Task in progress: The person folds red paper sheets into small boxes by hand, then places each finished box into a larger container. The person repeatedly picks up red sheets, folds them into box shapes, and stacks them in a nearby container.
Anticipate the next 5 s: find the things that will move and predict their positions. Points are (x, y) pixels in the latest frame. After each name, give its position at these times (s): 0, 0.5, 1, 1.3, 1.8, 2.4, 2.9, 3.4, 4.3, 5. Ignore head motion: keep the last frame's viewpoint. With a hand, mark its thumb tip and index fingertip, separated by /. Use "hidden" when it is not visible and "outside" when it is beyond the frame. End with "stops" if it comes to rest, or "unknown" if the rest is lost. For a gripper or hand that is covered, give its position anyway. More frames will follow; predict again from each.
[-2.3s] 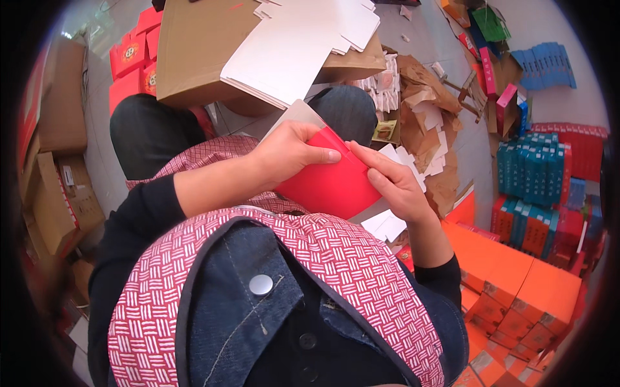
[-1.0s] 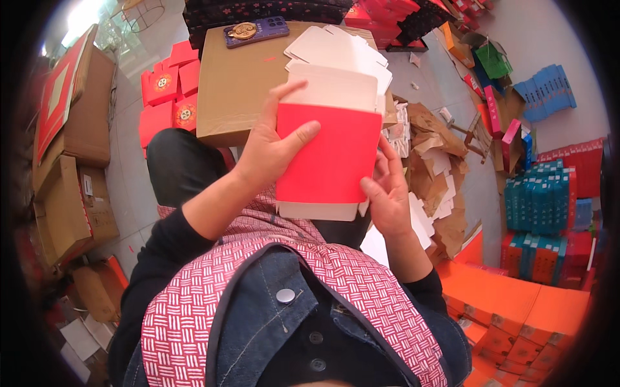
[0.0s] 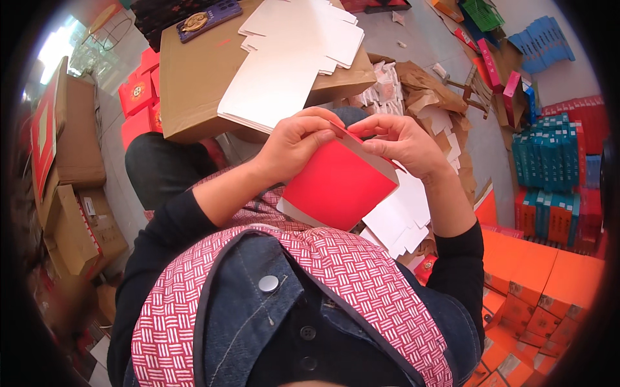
red paper box: (339, 182) (337, 179) (342, 180) (338, 186) (335, 187) (334, 185) (331, 185) (336, 184) (223, 88) (340, 68)
white wrapped packet: hidden hidden hidden hidden hidden hidden hidden hidden (392, 115) (390, 82)
left hand: (328, 133)/(339, 136) (330, 140)/(335, 119) (338, 148)/(342, 136) (362, 154)/(361, 145) (365, 157)/(364, 151) (373, 158)/(373, 154) (378, 161)/(378, 156) (359, 156)/(361, 137) (199, 53)/(210, 50) (307, 64)/(298, 19)
right hand: (362, 142)/(353, 133) (360, 142)/(349, 129) (391, 157)/(384, 146) (389, 153)/(382, 141) (385, 158)/(383, 146) (390, 155)/(383, 144) (394, 154)/(387, 148) (382, 175)/(385, 163) (391, 112)/(387, 114) (371, 81)/(394, 61)

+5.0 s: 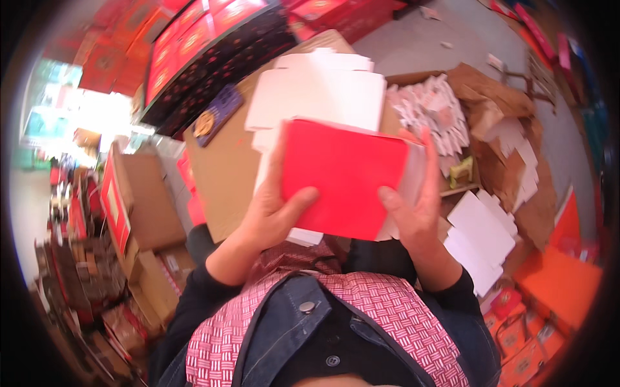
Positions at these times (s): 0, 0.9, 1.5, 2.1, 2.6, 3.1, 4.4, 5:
red paper box: (341, 180) (284, 184) (241, 179) (200, 172) (268, 155) (264, 178) (300, 290) (304, 288)
white wrapped packet: hidden (436, 125) (226, 143) hidden hidden hidden hidden hidden
left hand: (303, 186)/(275, 128) (251, 181)/(235, 154) (218, 206)/(211, 175) (211, 207)/(181, 179) (256, 173)/(219, 146) (231, 174)/(216, 141) (272, 267)/(276, 256) (279, 265)/(282, 255)
right hand: (382, 188)/(418, 127) (438, 131)/(443, 122) (211, 129)/(239, 89) (215, 192)/(221, 139) (290, 159)/(289, 102) (285, 159)/(291, 115) (331, 272)/(336, 231) (322, 260)/(345, 203)

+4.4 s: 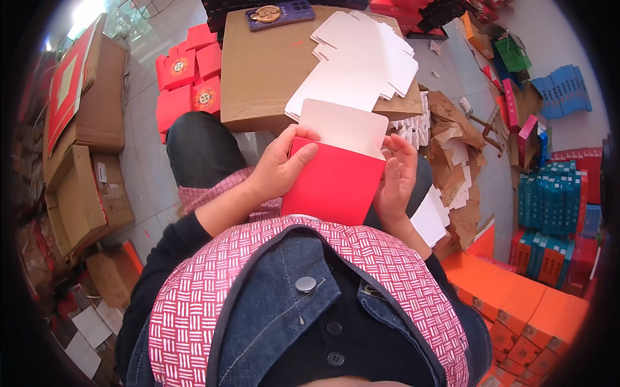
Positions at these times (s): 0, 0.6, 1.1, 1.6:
red paper box: (333, 181) (334, 181) (342, 185) (352, 183)
left hand: (315, 148)/(315, 143) (320, 151)/(321, 143) (332, 153)/(333, 144) (343, 166)/(335, 133)
right hand: (388, 158)/(388, 133) (376, 150)/(400, 116) (390, 142)/(381, 152) (371, 153)/(355, 132)

